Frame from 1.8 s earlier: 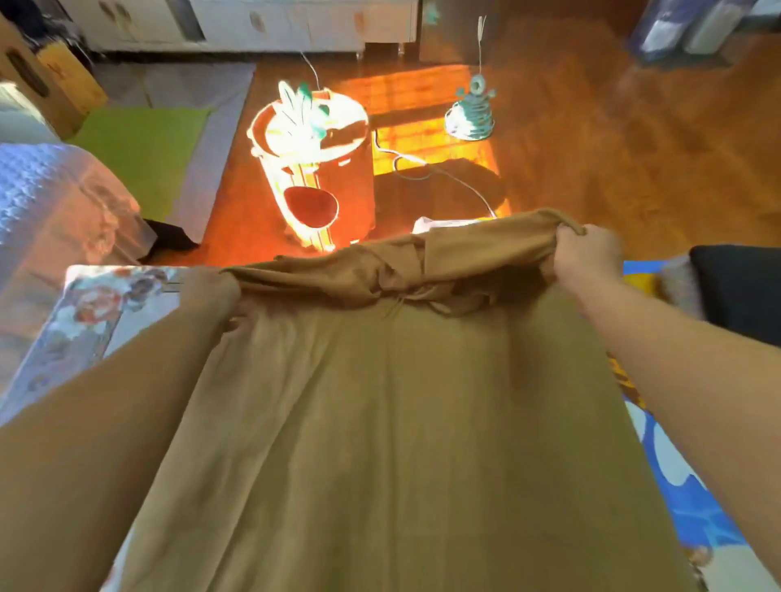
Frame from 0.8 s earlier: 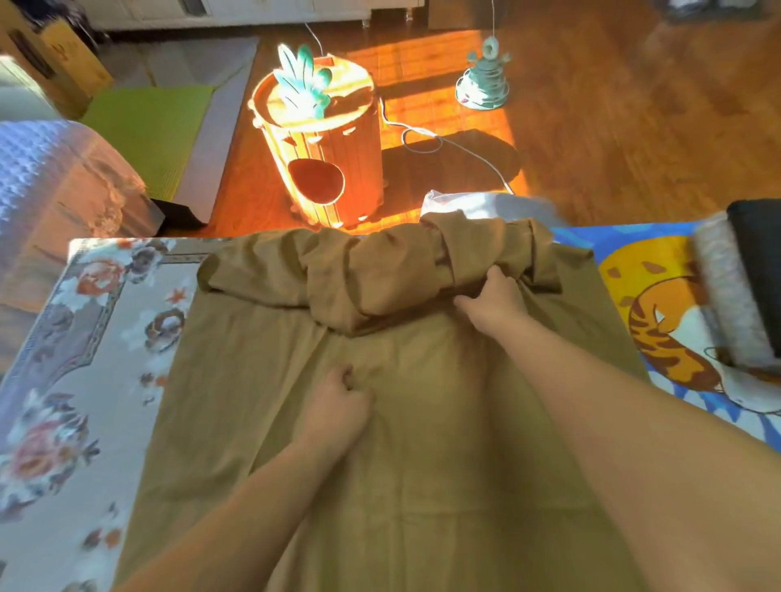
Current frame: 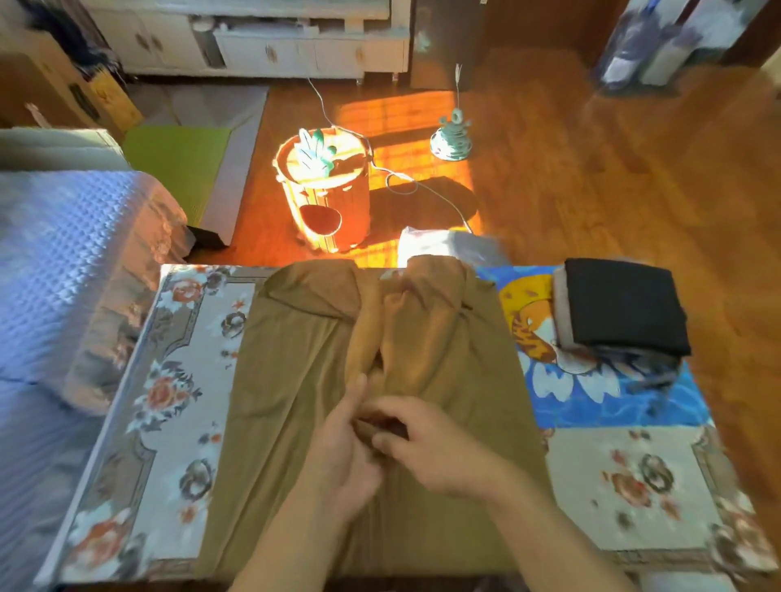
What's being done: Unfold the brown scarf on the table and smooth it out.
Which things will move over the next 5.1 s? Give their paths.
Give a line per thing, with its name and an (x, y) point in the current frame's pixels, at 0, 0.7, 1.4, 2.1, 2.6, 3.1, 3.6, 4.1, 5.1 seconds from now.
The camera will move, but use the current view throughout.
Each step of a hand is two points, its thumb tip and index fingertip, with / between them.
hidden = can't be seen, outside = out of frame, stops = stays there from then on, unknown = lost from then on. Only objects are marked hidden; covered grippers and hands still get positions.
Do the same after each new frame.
brown fringed scarf: (378, 391) (345, 447) (365, 447) (385, 439) (377, 452) (380, 454) (384, 457) (383, 451) (382, 485)
left hand: (371, 384)/(401, 396) (217, 371)/(277, 364) (189, 482)/(179, 491) (154, 531)/(162, 548) (193, 572)/(159, 588) (180, 510)/(191, 501) (270, 518)/(271, 524) (246, 505)/(272, 522) (183, 534)/(217, 500)
right hand: (374, 434)/(354, 424) (372, 385)/(377, 358) (509, 482)/(510, 463) (571, 434)/(556, 411) (550, 480)/(552, 469) (583, 461)/(582, 431) (525, 478)/(530, 452) (544, 482)/(542, 500) (574, 418)/(565, 418)

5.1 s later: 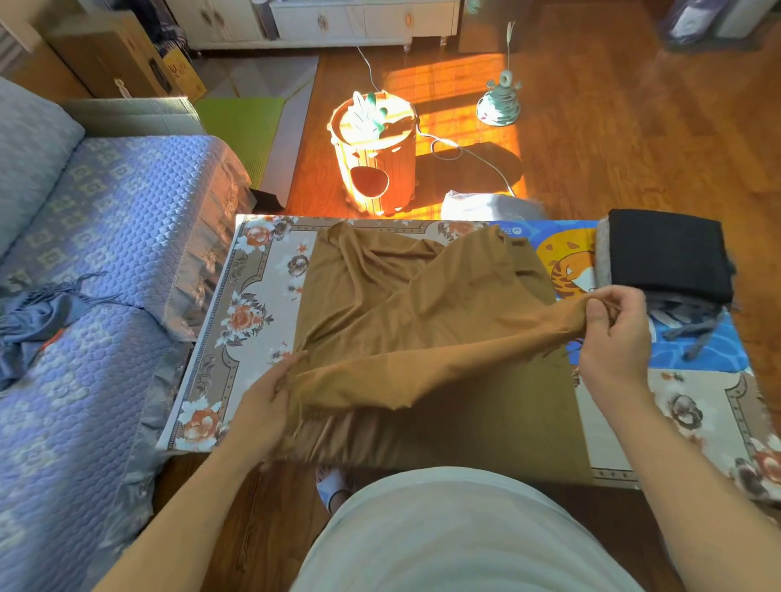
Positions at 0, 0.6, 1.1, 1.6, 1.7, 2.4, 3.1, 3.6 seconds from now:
brown fringed scarf: (437, 348) (436, 342) (439, 340) (437, 344) (437, 345) (430, 344) (424, 342) (420, 350)
left hand: (286, 380)/(309, 360) (291, 372)/(309, 345) (416, 351)/(424, 324) (261, 370)/(264, 357) (255, 384)/(258, 378) (265, 337)/(256, 351) (356, 327)/(374, 311) (325, 335)/(347, 315)
right hand: (597, 299)/(589, 295) (543, 322)/(535, 308) (474, 327)/(453, 302) (603, 314)/(607, 304) (599, 315)/(595, 303) (632, 281)/(620, 258) (446, 303)/(458, 314) (451, 335)/(446, 341)

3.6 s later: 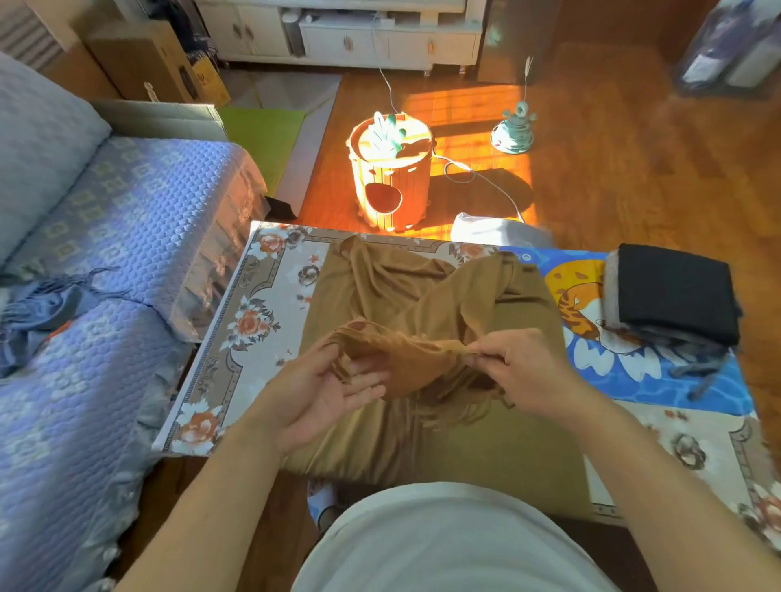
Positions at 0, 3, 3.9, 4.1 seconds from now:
brown fringed scarf: (433, 370) (440, 343) (441, 306) (442, 295)
left hand: (340, 348)/(363, 330) (261, 381)/(268, 377) unknown
right hand: (465, 358)/(460, 363) (613, 416)/(612, 410) unknown

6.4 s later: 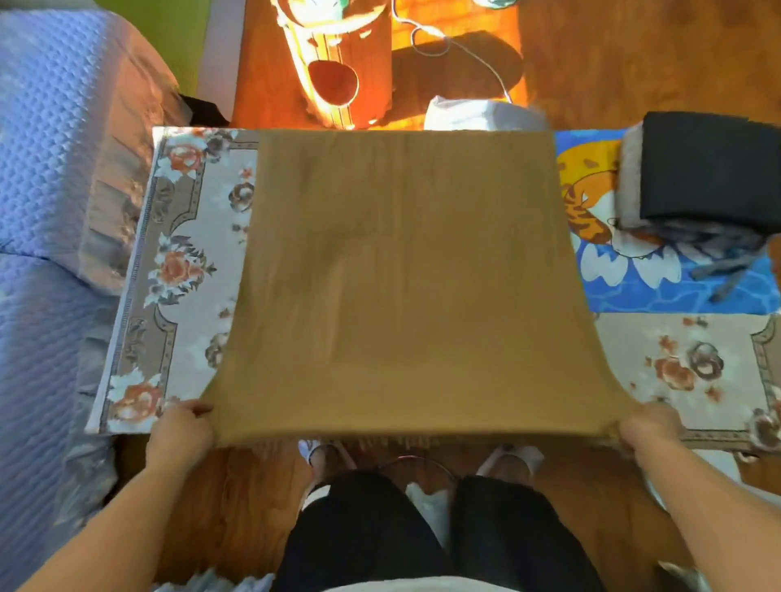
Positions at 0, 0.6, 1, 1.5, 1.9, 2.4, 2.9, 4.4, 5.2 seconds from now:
brown fringed scarf: (412, 283) (411, 281) (403, 259) (399, 247) (408, 248) (403, 235) (404, 256) (401, 345) (404, 334)
left hand: (197, 426)/(211, 407) (261, 343)/(252, 338) (311, 221)/(293, 201) (283, 182)/(257, 192) (282, 187)/(274, 193) (258, 164)/(262, 160) (350, 229)/(337, 204) (336, 446)/(337, 447) (305, 398)/(294, 376)
right hand: (630, 432)/(630, 436) (552, 342)/(569, 330) (448, 221)/(459, 198) (473, 186)/(477, 184) (534, 194)/(570, 172) (546, 150)/(548, 143) (463, 204)/(471, 184) (481, 450)/(481, 447) (537, 381)/(559, 380)

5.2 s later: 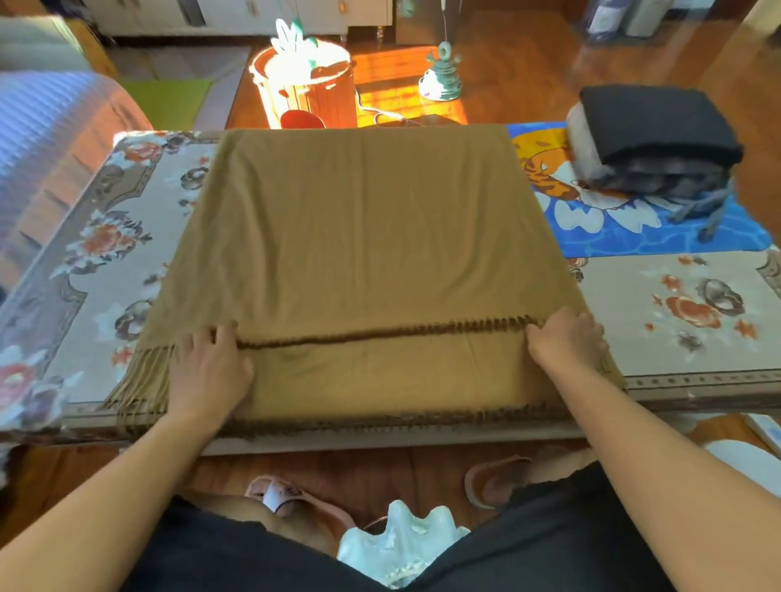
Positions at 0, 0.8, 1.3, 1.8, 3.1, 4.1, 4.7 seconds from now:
brown fringed scarf: (369, 275) (365, 262) (366, 261) (374, 232) (368, 292) (370, 284) (370, 282)
left hand: (239, 360)/(228, 334) (254, 314)/(252, 289) (208, 281)/(212, 281) (65, 17)/(77, 25) (100, 447)/(112, 449) (373, 416)/(373, 387) (378, 406)/(378, 378)
right hand: (536, 322)/(562, 322) (487, 294)/(483, 253) (522, 219)/(512, 226) outside/(633, 13) (621, 390)/(613, 396) (604, 388)/(623, 392) (593, 344)/(601, 339)

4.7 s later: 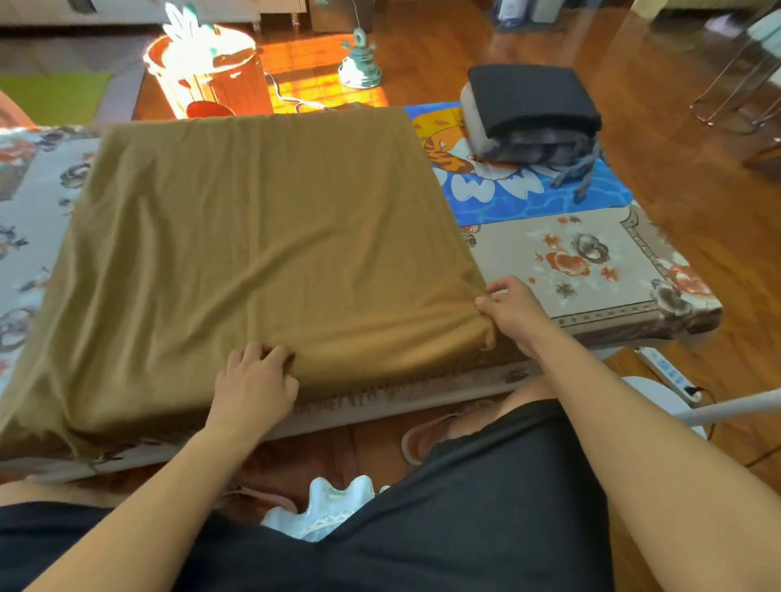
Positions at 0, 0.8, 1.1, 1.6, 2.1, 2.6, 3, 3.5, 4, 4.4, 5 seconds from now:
brown fringed scarf: (262, 262) (267, 257) (278, 253) (246, 255) (117, 262) (106, 270) (131, 277) (162, 260) (181, 257) (245, 259) (243, 259)
left hand: (281, 380)/(283, 356) (245, 374)/(241, 352) (11, 427)/outside outside (9, 417)/outside outside (9, 429)/outside (10, 385)/(3, 405) outside outside/(7, 428) (23, 409)/(18, 413)
right hand: (477, 299)/(484, 293) (500, 311)/(512, 309) (358, 321)/(353, 306) (268, 344)/(271, 330) (17, 389)/outside (5, 385)/(5, 385) (118, 312)/(111, 316) (59, 260)/(64, 262) (156, 299)/(144, 266) (399, 298)/(417, 281) (485, 307)/(492, 317)

